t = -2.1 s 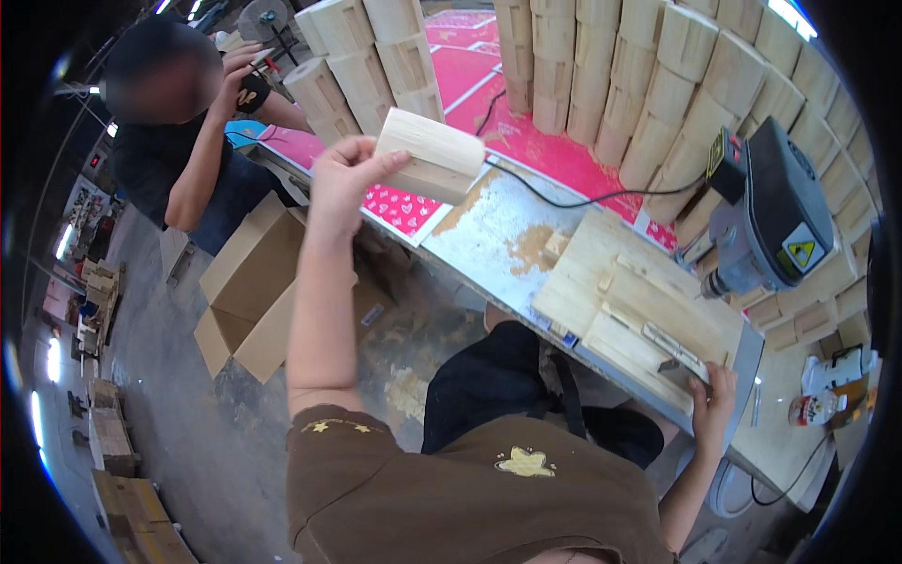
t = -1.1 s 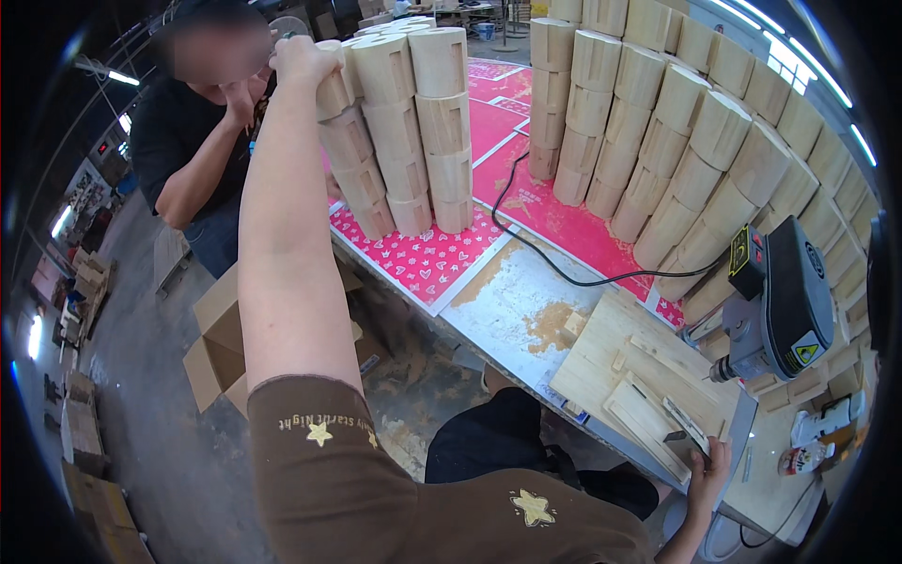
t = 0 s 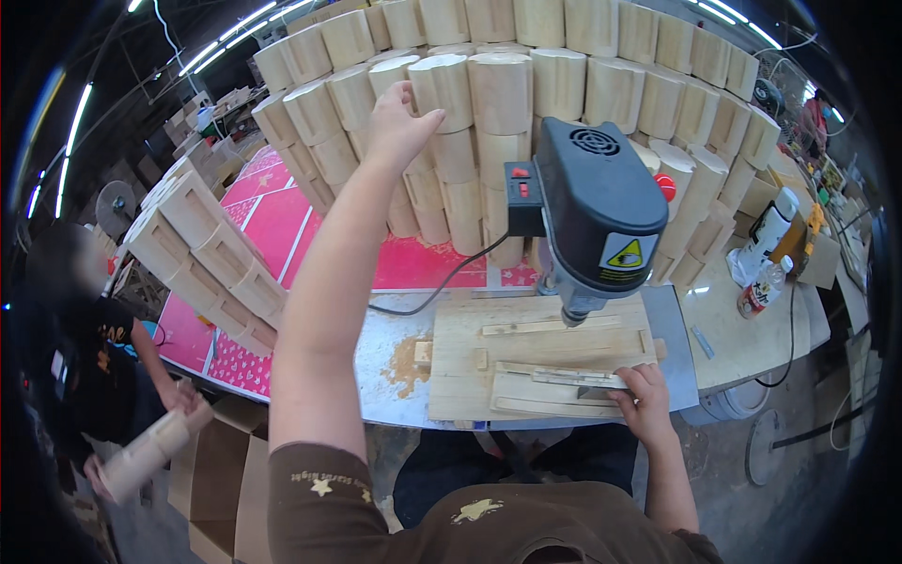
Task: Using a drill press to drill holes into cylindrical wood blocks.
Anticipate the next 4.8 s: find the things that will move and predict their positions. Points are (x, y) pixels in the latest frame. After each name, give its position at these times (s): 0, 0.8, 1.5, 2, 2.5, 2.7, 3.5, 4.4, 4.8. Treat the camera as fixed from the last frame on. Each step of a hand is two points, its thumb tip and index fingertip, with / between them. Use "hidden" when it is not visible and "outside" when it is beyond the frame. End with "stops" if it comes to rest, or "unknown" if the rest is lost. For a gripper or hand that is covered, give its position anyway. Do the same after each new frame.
cylindrical wood block: (348, 39) (348, 39) (348, 39) (348, 39) (353, 30) (355, 28) (491, 386) (539, 383) (563, 346)
wooden drilling jig with guide bar: (567, 388) (562, 389) (566, 391) (570, 393) (574, 405) (571, 405) (573, 376) (577, 375) (594, 343)
left hand: (437, 114)/(406, 86) (458, 121)/(409, 109) (465, 159)/(428, 144) (355, 57)/(331, 59) (370, 35)/(321, 40) (369, 30)/(322, 34) (492, 378)/(485, 354) (510, 328)/(519, 327) (537, 381)/(521, 360)
right hand: (615, 396)/(620, 374) (610, 396)/(616, 375) (614, 396)/(619, 375) (617, 397)/(623, 378) (619, 410)/(622, 391) (618, 409)/(620, 389) (613, 371)/(614, 350) (604, 371)/(605, 351) (617, 349)/(619, 328)

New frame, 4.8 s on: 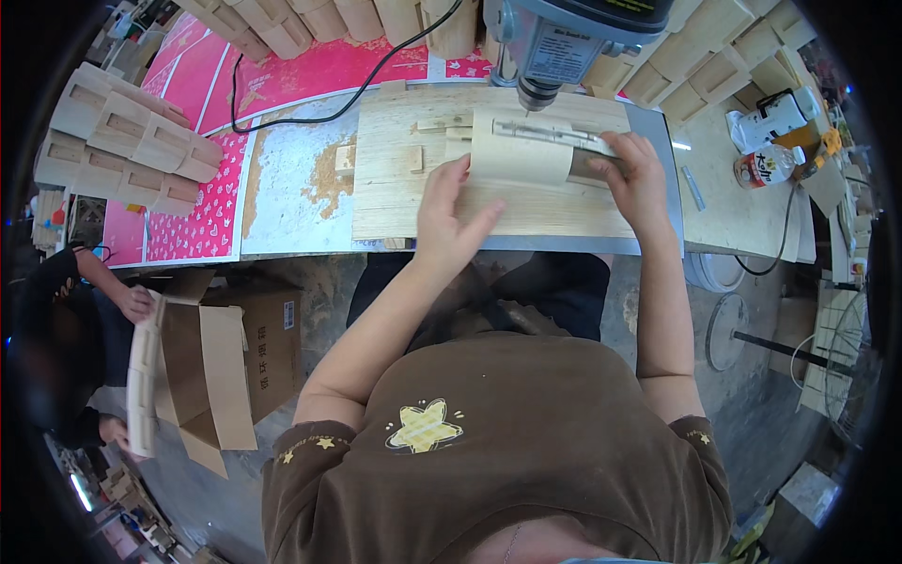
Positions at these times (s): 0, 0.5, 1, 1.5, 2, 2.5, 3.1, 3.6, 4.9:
cylindrical wood block: (521, 147) (494, 141) (490, 140) (502, 137) (526, 148) (529, 137) (519, 141) (508, 153) (521, 140)
wooden drilling jig with guide bar: (564, 149) (542, 141) (538, 141) (551, 135) (570, 147) (575, 137) (568, 143) (556, 151) (563, 142)
drill press feed handle with red knob: hidden hidden (708, 61) (629, 142) outside (627, 140) outside outside hidden
left hand: (486, 190)/(466, 163) (466, 185)/(453, 145) (466, 184)/(454, 143) (470, 183)/(459, 144) (503, 189)/(494, 144) (495, 178)/(484, 143) (503, 175)/(484, 147) (482, 182)/(469, 158) (500, 199)/(471, 142)
right hand: (593, 164)/(597, 139) (607, 103)/(622, 77) (693, 29)/(683, 37) (614, 138)/(608, 127) outside (610, 135)/(612, 127) outside (589, 163)/(595, 139) (589, 154)/(595, 126)

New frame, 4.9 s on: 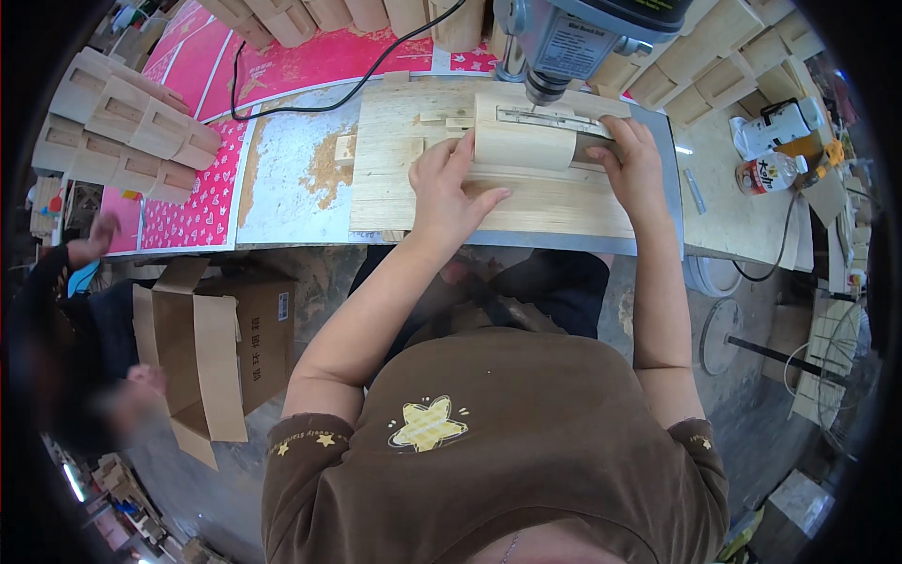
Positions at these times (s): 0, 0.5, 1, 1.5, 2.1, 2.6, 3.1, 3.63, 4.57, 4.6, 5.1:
cylindrical wood block: (524, 134) (494, 134) (494, 134) (497, 135) (534, 138) (530, 135) (536, 135) (422, 169) (513, 132) (506, 131) (503, 133)
wooden drilling jig with guide bar: (567, 138) (542, 137) (542, 138) (546, 137) (578, 140) (577, 137) (580, 136) (537, 179) (560, 136) (552, 134) (550, 136)
drill press feed handle with red knob: hidden hidden (706, 102) (669, 141) (694, 123) (711, 108) hidden hidden hidden hidden hidden
left hand: (501, 194)/(473, 135) (469, 179)/(450, 135) (470, 180)/(451, 134) (471, 179)/(454, 135) (500, 177)/(490, 132) (497, 179)/(484, 132) (506, 173)/(491, 142) (380, 150)/(389, 171) (492, 188)/(464, 138) (486, 185)/(458, 135) (473, 178)/(453, 132)
right hand: (592, 151)/(600, 123) (663, 73)/(681, 56) (700, 72)/(683, 62) (663, 125)/(653, 115) (689, 97)/(674, 94) (702, 70)/(684, 63) (611, 125)/(620, 102) (588, 182)/(595, 156) (588, 151)/(596, 120) (582, 148)/(590, 116) outside

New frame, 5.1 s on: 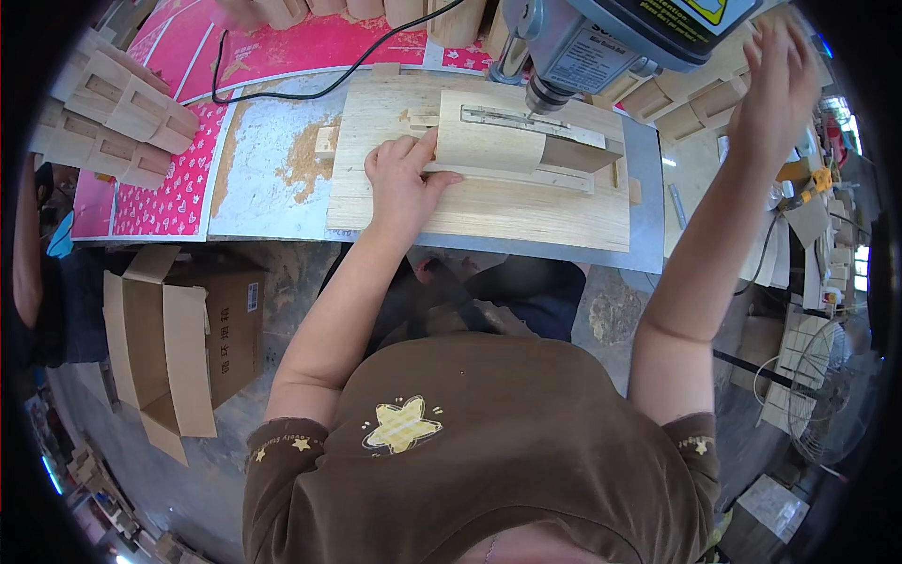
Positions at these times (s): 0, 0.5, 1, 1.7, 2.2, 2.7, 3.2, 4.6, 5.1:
cylindrical wood block: (490, 135) (488, 133) (484, 135) (528, 138) (525, 143) (524, 138) (266, 143) hidden hidden
wooden drilling jig with guide bar: (538, 142) (538, 141) (534, 139) (573, 146) (579, 150) (571, 142) (560, 197) (542, 229) (532, 238)
drill press feed handle with red knob: hidden (674, 146) (693, 147) (667, 153) (740, 107) hidden hidden (727, 12) (727, 12)
left hand: (456, 180)/(439, 131) (454, 180)/(439, 131) (456, 179)/(441, 131) (484, 180)/(475, 132) (493, 184)/(480, 133) (493, 177)/(477, 137) (272, 153)/(245, 139) unknown
right hand: (758, 26)/(762, 14) (670, 146)/(657, 140) (708, 125)/(690, 117) (655, 147)/(643, 138) (735, 77)/(715, 66) (606, 138)/(614, 108) (610, 219)/(616, 200) (594, 249)/(601, 228) (586, 260)/(597, 239)

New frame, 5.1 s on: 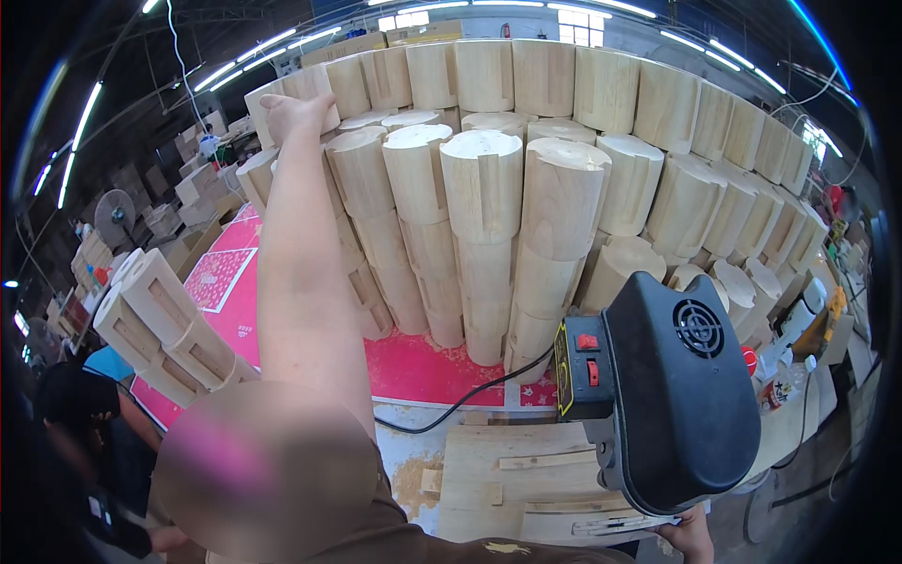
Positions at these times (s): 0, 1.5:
cylindrical wood block: (310, 96) (536, 530)
wooden drilling jig with guide bar: (599, 527) (598, 504)
left hand: (329, 93)/(268, 100) (523, 551)/(538, 502)
right hand: (644, 532)/(652, 515) (634, 500)/(633, 484)

